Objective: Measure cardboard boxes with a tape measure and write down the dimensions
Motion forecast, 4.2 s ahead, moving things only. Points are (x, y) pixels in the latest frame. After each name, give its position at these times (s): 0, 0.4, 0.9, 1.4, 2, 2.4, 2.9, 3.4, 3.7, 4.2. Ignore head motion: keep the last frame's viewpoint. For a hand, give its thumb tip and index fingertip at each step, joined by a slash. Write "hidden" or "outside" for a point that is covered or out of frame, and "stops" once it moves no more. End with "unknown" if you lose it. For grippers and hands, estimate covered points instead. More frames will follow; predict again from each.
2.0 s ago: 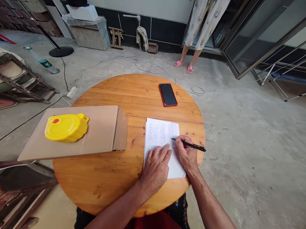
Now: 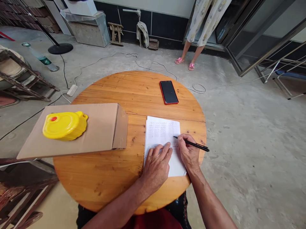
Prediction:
black pen: (192, 143) (192, 143) (191, 143) (191, 143) (202, 143) (192, 145) (168, 137) stops
brown cardboard box: (76, 130) (76, 130) (76, 130) (76, 130) (76, 130) (76, 130) (76, 130) (76, 130) (76, 130) (71, 140)
left hand: (164, 162)/(172, 149) (163, 162)/(173, 150) (163, 162)/(173, 150) (163, 162)/(173, 150) (163, 162)/(173, 150) (163, 162)/(173, 151) (160, 161)/(169, 156) (163, 165)/(169, 162) (152, 188)/(158, 183) (14, 154)/(12, 140)
right hand: (180, 137)/(178, 139) (180, 137)/(179, 140) (179, 137)/(177, 140) (179, 138)/(178, 140) (188, 136)/(186, 139) (185, 138)/(186, 132) (181, 140)/(171, 131) (182, 180)/(175, 173) (167, 175)/(161, 167) (69, 141)/(68, 104)

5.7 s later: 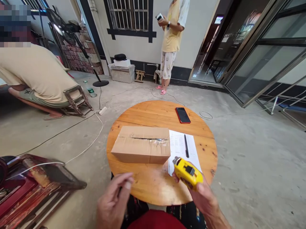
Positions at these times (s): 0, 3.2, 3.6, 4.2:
yellow tape measure: (188, 173) hidden (201, 134) (204, 136)
brown cardboard box: (142, 144) (147, 144) (148, 145) (149, 146)
left hand: (130, 183)/(131, 176) (120, 142)/(120, 135) (121, 141)/(121, 135) (124, 140)/(122, 135)

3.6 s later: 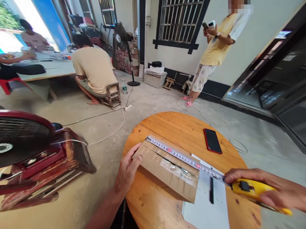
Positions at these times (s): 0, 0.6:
yellow tape measure: (253, 191) (258, 197)
right hand: (247, 188)/(227, 180) (266, 209)/(231, 190)

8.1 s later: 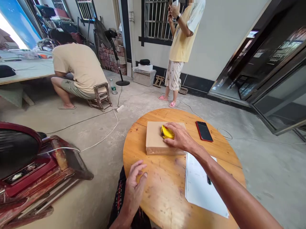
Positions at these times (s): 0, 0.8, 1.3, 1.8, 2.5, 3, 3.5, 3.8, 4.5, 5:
black pen: (208, 179) (208, 179) (210, 166) (271, 210) outside (252, 208) (251, 207) (238, 194) (232, 172) (226, 166)
yellow tape measure: (167, 132) (157, 132) stops
brown cardboard box: (165, 138) (154, 138) stops
white paper sheets: (203, 184) (203, 184) (203, 184) (203, 184) (203, 184) (203, 184) (204, 179) (198, 177) stops
left hand: (144, 172)/(146, 166) (143, 150)/(138, 140) (174, 191)/(178, 188) (191, 195)/(196, 187) (190, 195)/(195, 187) (192, 199)/(197, 186) stops
right hand: (165, 139)/(163, 125) (181, 155)/(177, 147) (208, 174)/(207, 167) (270, 225)/(261, 202) (272, 227)/outside (243, 199)/(234, 196) (239, 197)/(231, 195) (229, 188)/(221, 186) (225, 167)/(220, 167) (222, 160)/(216, 161)

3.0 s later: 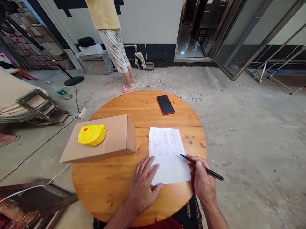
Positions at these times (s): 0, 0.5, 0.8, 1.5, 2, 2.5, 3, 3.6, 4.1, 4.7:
black pen: (202, 167) (201, 167) (189, 161) (179, 144) (176, 138) (188, 155) (183, 163) (164, 147) stops
left hand: (158, 181)/(160, 167) (158, 181)/(160, 165) (158, 181)/(160, 165) (158, 180)/(159, 166) (159, 180)/(160, 166) (159, 180)/(160, 166) (159, 180)/(160, 166) (162, 181)/(160, 166) (155, 166)/(158, 159) (156, 166)/(158, 157)
right hand: (197, 160)/(192, 160) (194, 160)/(189, 160) (185, 156)/(180, 156) (179, 138)/(176, 139) (178, 130)/(173, 134) (189, 148)/(183, 149) (182, 156)/(176, 156) (158, 144)/(158, 145) (158, 145)/(156, 146) (157, 145)/(155, 147)

